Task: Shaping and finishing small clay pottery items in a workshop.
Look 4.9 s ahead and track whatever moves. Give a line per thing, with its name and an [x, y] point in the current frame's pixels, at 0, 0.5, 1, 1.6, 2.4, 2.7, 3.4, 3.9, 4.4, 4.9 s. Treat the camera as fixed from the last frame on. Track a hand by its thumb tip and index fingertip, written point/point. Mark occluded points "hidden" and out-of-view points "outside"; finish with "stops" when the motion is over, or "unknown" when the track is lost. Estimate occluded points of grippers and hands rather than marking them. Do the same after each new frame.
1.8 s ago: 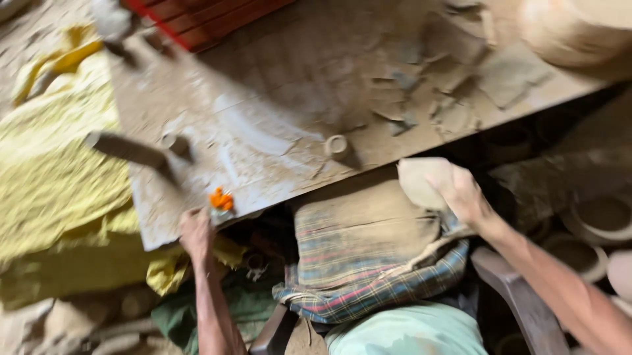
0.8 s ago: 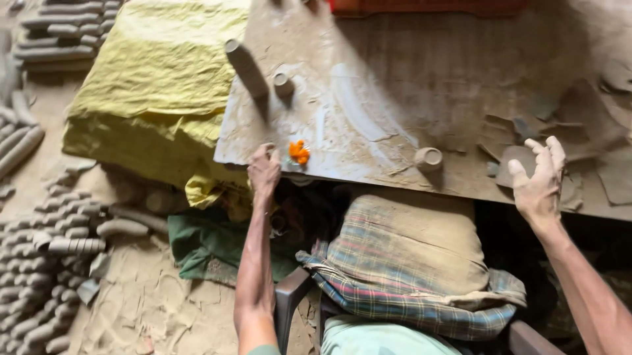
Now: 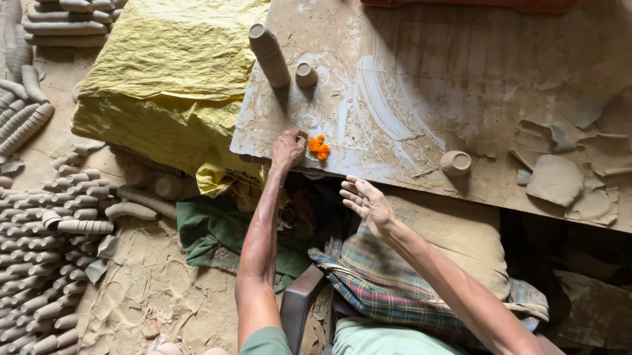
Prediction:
small paper cup with orange sweet: [317, 150] [317, 153] [314, 159] [311, 167] [313, 169] [315, 171] [313, 174] [314, 176] [314, 177] [317, 181]
left hand: [303, 138]/[306, 137] [304, 141]/[306, 139] [298, 154]/[301, 150] [299, 169]/[300, 163] [300, 162]/[301, 161] [301, 164]/[302, 165] [299, 166]/[300, 160] [302, 169]/[308, 166] [301, 172]/[307, 168] [304, 174]/[311, 170]
right hand: [357, 183]/[348, 179] [344, 173]/[333, 170] [346, 169]/[336, 165] [333, 173]/[320, 179] [323, 171]/[316, 173] [323, 176]/[321, 178] [323, 181]/[327, 182] [323, 182]/[323, 177] [322, 182]/[321, 175] [339, 175]/[324, 175]

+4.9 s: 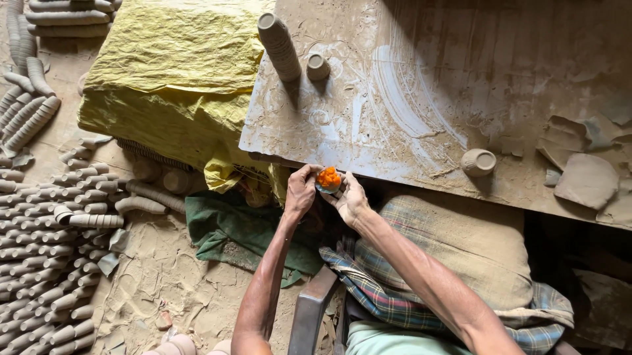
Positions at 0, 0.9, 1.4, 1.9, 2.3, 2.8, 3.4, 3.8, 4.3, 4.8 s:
small paper cup with orange sweet: [329, 180] [467, 190] [556, 233] [552, 241] [564, 245] [562, 244] [555, 242] [548, 240] [543, 239] [542, 240]
left hand: [315, 173]/[322, 169] [458, 179]/[475, 169] unknown
right hand: [351, 173]/[335, 173] [501, 183]/[475, 166] [605, 230]/[579, 205] [597, 241]/[576, 215] [623, 252]/[583, 213] [612, 247]/[563, 210] [612, 246]/[548, 209] [601, 243]/[541, 210] [594, 239]/[548, 216] [590, 239]/[547, 218]

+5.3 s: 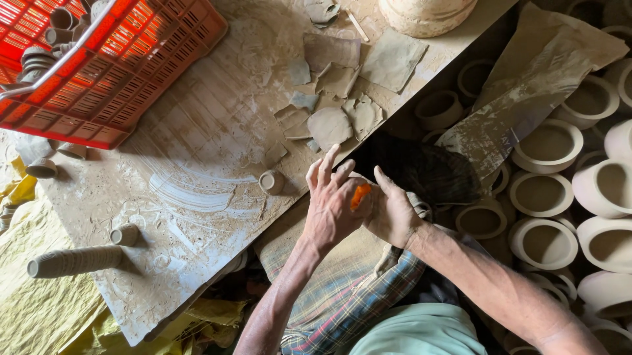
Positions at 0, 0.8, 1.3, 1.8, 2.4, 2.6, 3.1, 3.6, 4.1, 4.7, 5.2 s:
left hand: [365, 208]/[361, 186] [358, 197]/[355, 186] [353, 197]/[353, 186] [350, 199]/[349, 185] [348, 197]/[347, 177] [350, 199]/[348, 178] [354, 202]/[346, 176] [354, 199]/[349, 183] [346, 200]/[345, 186] [349, 200]/[348, 174] [348, 199]/[350, 181]
right hand: [380, 168]/[349, 182] [380, 167]/[341, 176] [378, 169]/[342, 179] [380, 167]/[342, 173] [379, 168]/[345, 174] [380, 169]/[343, 173] [376, 168]/[341, 174] [376, 169]/[352, 180] [376, 169]/[341, 176] [374, 169]/[342, 177] [372, 170]/[336, 178]

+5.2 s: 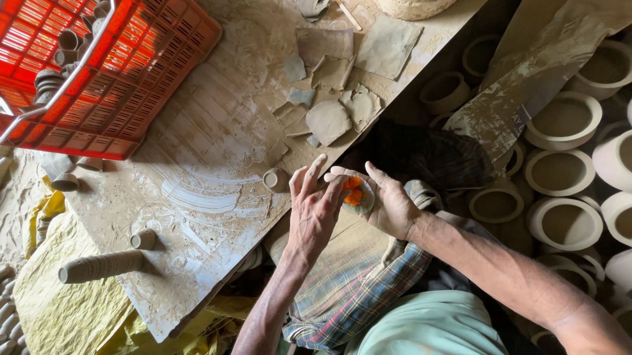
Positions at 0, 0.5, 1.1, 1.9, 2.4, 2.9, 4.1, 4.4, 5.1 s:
small paper cup with orange sweet: [355, 193] [356, 197] [357, 197] [356, 183] [354, 174] [365, 182] [363, 181] [362, 184] [354, 187]
right hand: [369, 162]/[335, 173] [368, 165]/[339, 177] [370, 166]/[339, 178] [364, 151]/[330, 161] [359, 140]/[332, 153] [378, 149]/[343, 158] [375, 148]/[343, 153] [374, 151]/[341, 156] [362, 167]/[334, 163]

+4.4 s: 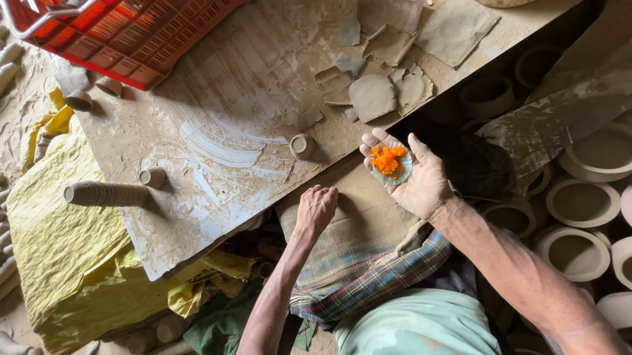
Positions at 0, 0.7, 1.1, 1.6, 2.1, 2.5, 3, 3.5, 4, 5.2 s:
small paper cup with orange sweet: [390, 164] [383, 166] [379, 170] [379, 169] [380, 170] [380, 170] [379, 159] [378, 159] [377, 161] [374, 164]
left hand: [333, 194]/[330, 196] [330, 197]/[321, 176] [385, 169]/[371, 150] [386, 168]/[375, 152] [366, 167]/[365, 159] [370, 167]/[368, 152] [374, 175]/[369, 151] [378, 174]/[370, 150] [377, 169]/[371, 150] [379, 175]/[382, 156]
right hand: [413, 133]/[375, 131] [398, 147]/[367, 136] [390, 153]/[367, 151] [391, 153]/[369, 153] [393, 151]/[361, 142] [392, 150]/[362, 142] [393, 147]/[366, 140] [392, 148]/[362, 139] [391, 148]/[366, 141] [388, 150]/[358, 144]

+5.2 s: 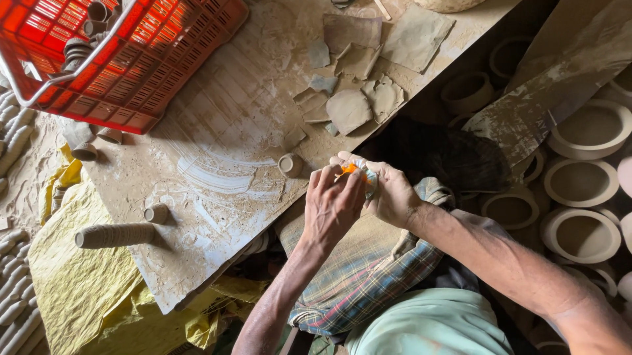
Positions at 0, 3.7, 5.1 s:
left hand: [364, 186]/[363, 167] [262, 200]/[248, 189] [267, 212]/[253, 201]

